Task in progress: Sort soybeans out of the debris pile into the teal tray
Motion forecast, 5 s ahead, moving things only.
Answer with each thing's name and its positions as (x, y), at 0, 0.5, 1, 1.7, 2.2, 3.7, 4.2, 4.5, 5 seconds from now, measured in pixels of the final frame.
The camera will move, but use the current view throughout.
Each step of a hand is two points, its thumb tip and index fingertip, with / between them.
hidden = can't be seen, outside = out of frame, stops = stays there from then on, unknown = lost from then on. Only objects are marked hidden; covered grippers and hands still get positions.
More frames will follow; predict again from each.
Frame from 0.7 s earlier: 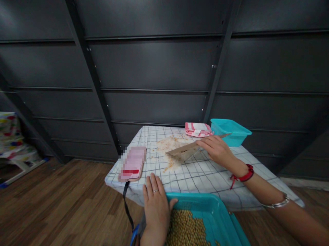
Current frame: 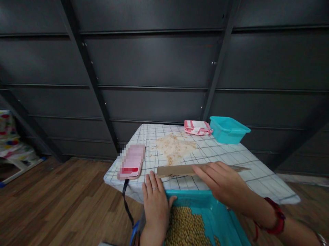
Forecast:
brown cardboard sheet: (194, 170) (188, 177) (187, 166) (189, 154) (200, 149) (189, 156) (191, 159) (190, 159) (193, 157)
left hand: (171, 193)/(157, 175) (172, 192)/(159, 183) (170, 192)/(156, 174) stops
right hand: (207, 176)/(192, 168) (203, 190)/(186, 178) (194, 174)/(184, 165) (197, 158)/(190, 154) (220, 150)/(204, 148) (199, 158)/(190, 155) (204, 162)/(192, 158) (204, 161)/(193, 158) (210, 161)/(195, 155)

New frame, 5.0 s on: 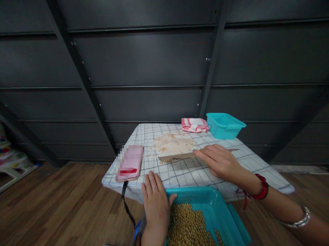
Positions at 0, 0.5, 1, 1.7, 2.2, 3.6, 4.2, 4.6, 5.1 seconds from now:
brown cardboard sheet: (190, 155) (191, 158) (191, 157) (192, 163) (192, 165) (199, 173) (202, 175) (210, 185) (217, 190)
right hand: (207, 158)/(193, 153) (207, 160)/(194, 156) (206, 158)/(194, 155) (211, 164)/(196, 161) (212, 166)/(196, 163) (221, 172)/(207, 173) (220, 174)/(209, 176) (234, 190)/(220, 190) (248, 188)/(231, 187)

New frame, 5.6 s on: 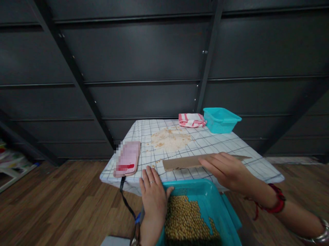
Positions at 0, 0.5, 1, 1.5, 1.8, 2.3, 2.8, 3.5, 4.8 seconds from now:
brown cardboard sheet: (196, 162) (183, 149) (173, 156) (188, 138) (191, 141) (193, 144) (193, 144) (195, 141) (152, 137)
right hand: (210, 166)/(200, 162) (199, 149)/(183, 141) (183, 153)/(172, 146) (200, 141)/(188, 136) (199, 150)/(192, 147) (158, 167)/(149, 165) (160, 165)/(152, 162) (197, 149)/(189, 145) (162, 130)/(157, 132)

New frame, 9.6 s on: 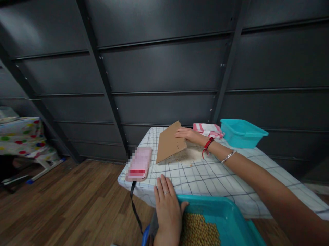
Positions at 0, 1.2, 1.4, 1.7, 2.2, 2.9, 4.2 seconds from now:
brown cardboard sheet: (170, 143) (174, 140) (168, 142) (180, 138) (184, 137) (184, 142) (193, 151)
right hand: (180, 138)/(173, 140) (184, 134)/(177, 136) (178, 137)/(173, 139) (188, 132)/(181, 134) (195, 132)/(188, 132) (191, 141)/(186, 141) (202, 151)/(195, 152)

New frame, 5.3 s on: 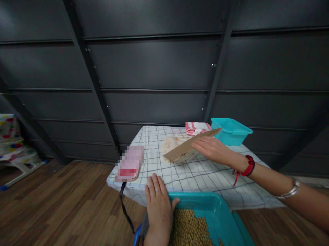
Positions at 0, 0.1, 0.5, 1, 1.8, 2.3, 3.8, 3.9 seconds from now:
brown cardboard sheet: (188, 146) (189, 148) (192, 153) (198, 155) (202, 157) (203, 162) (200, 167) (201, 168)
right hand: (198, 147)/(192, 147) (200, 149)/(193, 150) (206, 154)/(199, 153) (213, 155)/(204, 155) (219, 159)/(209, 158) (223, 165)/(212, 163) (215, 169)/(204, 168) (219, 171)/(207, 170)

